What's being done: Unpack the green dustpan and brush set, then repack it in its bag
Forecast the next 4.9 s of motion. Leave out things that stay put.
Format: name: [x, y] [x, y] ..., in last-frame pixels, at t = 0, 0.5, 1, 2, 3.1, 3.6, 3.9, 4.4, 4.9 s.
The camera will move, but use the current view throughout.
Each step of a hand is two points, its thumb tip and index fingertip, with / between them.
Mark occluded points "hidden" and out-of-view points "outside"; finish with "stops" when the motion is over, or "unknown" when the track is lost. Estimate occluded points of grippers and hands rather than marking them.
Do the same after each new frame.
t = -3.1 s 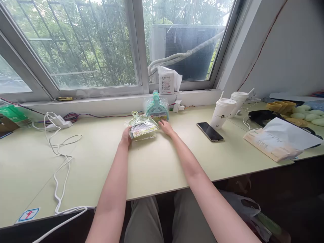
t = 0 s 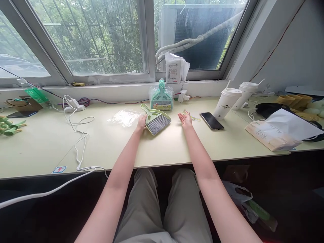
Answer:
light green dustpan: hidden [162, 124] [153, 122] [154, 127] [167, 127] [168, 127] [167, 126] [154, 117] [149, 116]
small green brush with grey bristles: hidden [159, 125] [173, 117] [174, 124] hidden [169, 125] [163, 126] [153, 117] [149, 116]
colourful paper label card: [188, 117] [192, 116] [192, 116] [192, 116] [192, 116] [192, 116] [192, 116] [187, 117] [163, 123]
right hand: [179, 110]/[179, 111] [159, 117]/[160, 119] [170, 108]/[170, 109] [172, 117]/[175, 116] unknown

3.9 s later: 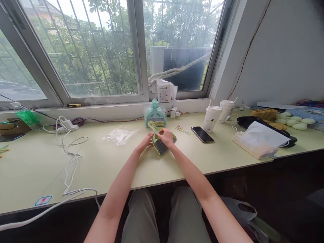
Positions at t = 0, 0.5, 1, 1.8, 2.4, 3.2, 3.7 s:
light green dustpan: [162, 142] [150, 133] [145, 133] [146, 132] [149, 131] [149, 130] [151, 130]
small green brush with grey bristles: [159, 142] [149, 134] [145, 133] [146, 132] [148, 131] stops
colourful paper label card: [184, 130] [180, 132] [158, 139] [160, 137] [150, 135] [152, 133] [154, 132]
left hand: [154, 134]/[154, 133] [143, 131]/[145, 132] [139, 130]/[141, 130] [140, 130]/[141, 131] [146, 130]/[147, 130] [148, 138]/[147, 131] [151, 139]/[148, 129]
right hand: [157, 133]/[159, 134] [170, 135]/[173, 132] [156, 141]/[156, 138] [160, 135]/[161, 133] [150, 139]/[147, 132] [154, 135]/[147, 133] unknown

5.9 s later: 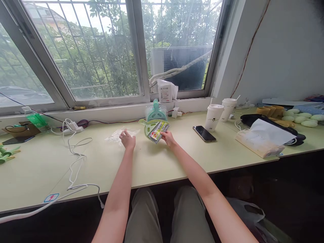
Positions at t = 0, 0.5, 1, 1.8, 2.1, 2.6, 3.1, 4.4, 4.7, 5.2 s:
clear plastic bag: [120, 137] [128, 139] [127, 140] [140, 127] [142, 121] [148, 120] [150, 119] [153, 127] stops
left hand: [137, 134]/[130, 129] [141, 135]/[135, 134] [139, 135]/[137, 134] [148, 134]/[146, 125] [134, 128]/[127, 128] [144, 130]/[145, 128] [144, 129]/[144, 126] [150, 133]/[149, 129] [152, 134]/[149, 128] [152, 137]/[152, 131]

